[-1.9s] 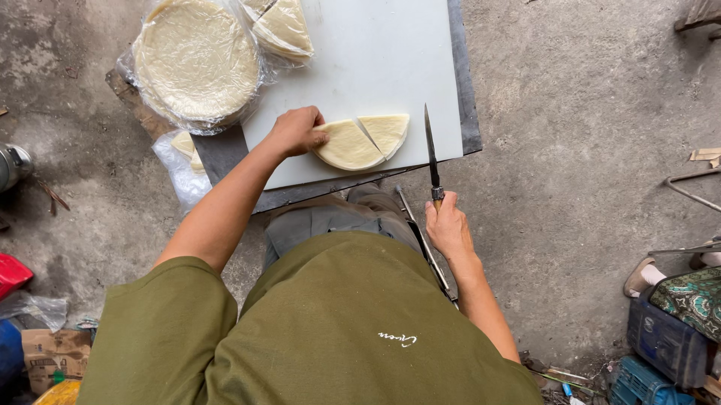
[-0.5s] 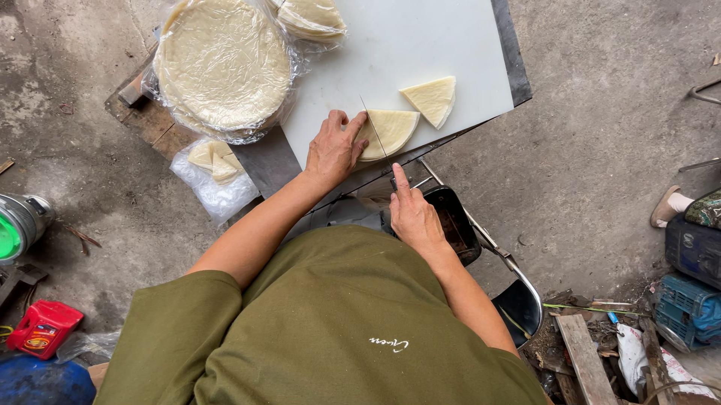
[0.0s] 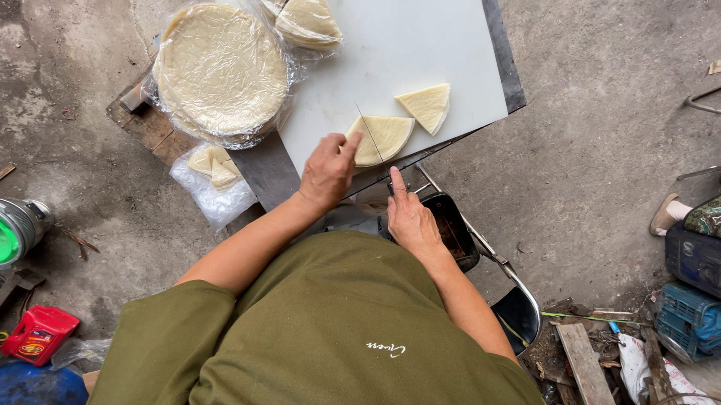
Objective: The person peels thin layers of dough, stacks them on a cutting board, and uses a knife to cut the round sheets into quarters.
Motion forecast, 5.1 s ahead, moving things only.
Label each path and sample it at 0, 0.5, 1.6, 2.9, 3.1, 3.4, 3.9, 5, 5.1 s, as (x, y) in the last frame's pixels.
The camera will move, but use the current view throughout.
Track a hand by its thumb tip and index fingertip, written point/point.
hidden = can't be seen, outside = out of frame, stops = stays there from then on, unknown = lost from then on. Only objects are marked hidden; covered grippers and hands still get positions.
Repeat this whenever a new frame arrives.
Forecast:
knife with wooden handle: (383, 163) (382, 162) (377, 162) (409, 221) (453, 220) (493, 135) (472, 55) (478, 66) (478, 66)
stack of cut dough sheets: (379, 139) (379, 139) (379, 139) (379, 139) (379, 139) (379, 139) (410, 153) (411, 162) (411, 165)
left hand: (350, 153)/(360, 129) (366, 164)/(383, 127) (359, 169)/(383, 132) (354, 165)/(384, 131) (363, 160)/(365, 131) (387, 155)/(376, 134) (386, 155)/(376, 138) (405, 162)/(395, 131) (407, 166)/(396, 134)
right hand: (390, 203)/(399, 165) (389, 197)/(403, 192) (396, 185)/(399, 208) (425, 257)/(437, 259) (456, 257)/(475, 249) (491, 172)/(509, 153) (487, 92)/(502, 59) (424, 156)/(419, 137) (418, 171)/(415, 141)

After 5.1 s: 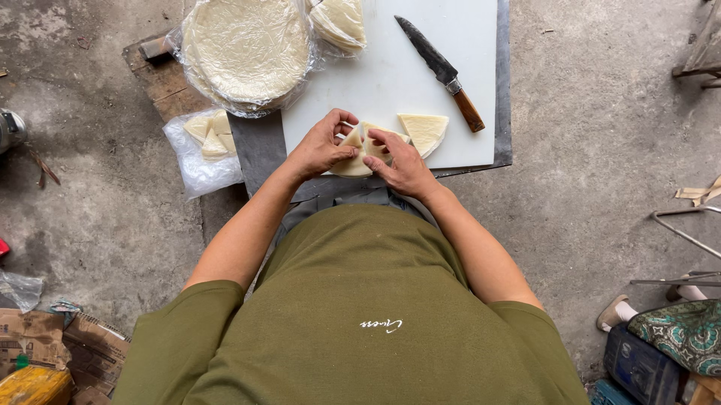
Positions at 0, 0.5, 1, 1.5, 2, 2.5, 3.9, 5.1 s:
stack of cut dough sheets: (360, 152) (369, 142) (374, 145) (377, 150) (380, 154) (420, 138) (412, 138) (409, 141)
left hand: (358, 154)/(356, 123) (361, 133)/(352, 117) (365, 140)/(360, 113) (369, 146)/(360, 128) (370, 160)/(366, 141) (413, 133)/(407, 121) (399, 145)/(397, 125) (394, 155)/(400, 124)
right hand: (366, 160)/(370, 133) (385, 143)/(391, 138) (378, 152)/(388, 158) (376, 154)/(382, 158) (377, 170)/(397, 163) (422, 143)/(439, 129) (407, 140)/(419, 128) (402, 151)/(421, 130)

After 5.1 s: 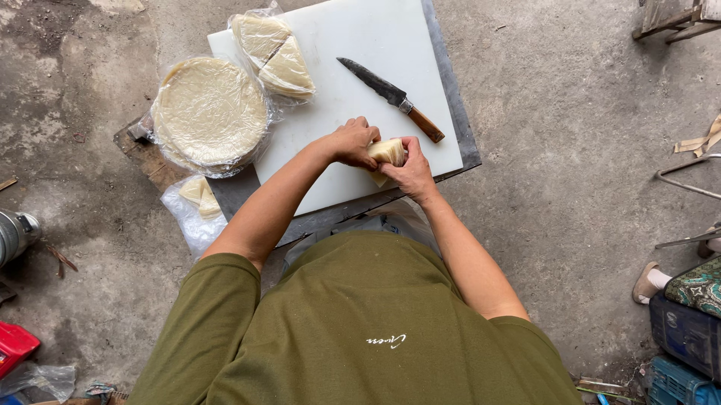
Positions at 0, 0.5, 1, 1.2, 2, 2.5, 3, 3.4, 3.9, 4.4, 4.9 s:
knife with wooden handle: (393, 97) (393, 97) (393, 97) (393, 97) (428, 52) (430, 44) stops
stack of cut dough sheets: (386, 155) (394, 149) (453, 167) (462, 164) (531, 138) (541, 138) (521, 139) (495, 143) (486, 146) (490, 142) (469, 146)
clear plastic bag of dough wedges: (273, 56) (273, 56) (273, 56) (273, 56) (273, 56) (290, 33) (318, 44) (323, 53) (321, 81) (323, 93) (323, 93)
left hand: (375, 171)/(376, 141) (392, 155)/(376, 114) (442, 194)/(462, 111) (461, 187)/(462, 101) (439, 79)/(407, 50) (345, 60)/(306, 78) (337, 84)/(328, 89) (328, 100)/(321, 112) (344, 123)/(342, 140) (334, 179)/(313, 179) (381, 143)/(375, 145)
right hand: (381, 167)/(395, 143) (403, 163)/(418, 134) (455, 219)/(442, 137) (461, 207)/(458, 148) (539, 145)/(532, 130) (549, 144)/(537, 129) (528, 145)/(516, 126) (503, 150)/(490, 131) (492, 153)/(480, 132) (500, 148)/(483, 130) (480, 156)/(458, 133)

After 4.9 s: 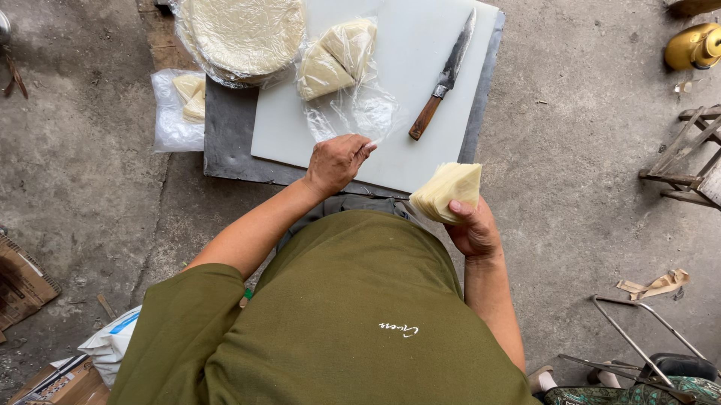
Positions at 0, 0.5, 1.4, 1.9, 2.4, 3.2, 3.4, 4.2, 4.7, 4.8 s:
stack of cut dough sheets: (447, 190) (387, 160) (387, 137) (363, 127) (343, 107) (340, 97) (342, 104) (332, 103) (324, 102) (324, 102)
clear plastic bag of dough wedges: (340, 73) (337, 69) (354, 80) (361, 92) (362, 91) stops
left hand: (371, 148)/(365, 147) (359, 132)/(372, 133) (394, 175)/(411, 151) (412, 184)/(427, 159) (404, 180)/(426, 156) (402, 194)/(427, 174) (406, 167)/(421, 135) (370, 117)/(386, 82) (371, 132)/(384, 103) (361, 112)/(359, 76)
right hand: (453, 203)/(444, 174) (392, 172)/(371, 140) (391, 145)/(384, 149) (380, 135)/(378, 119) (361, 124)/(380, 105) (360, 141)/(366, 112) (346, 144)/(353, 118) (380, 170)/(394, 142) (383, 136)/(387, 111) (379, 125)/(387, 96)

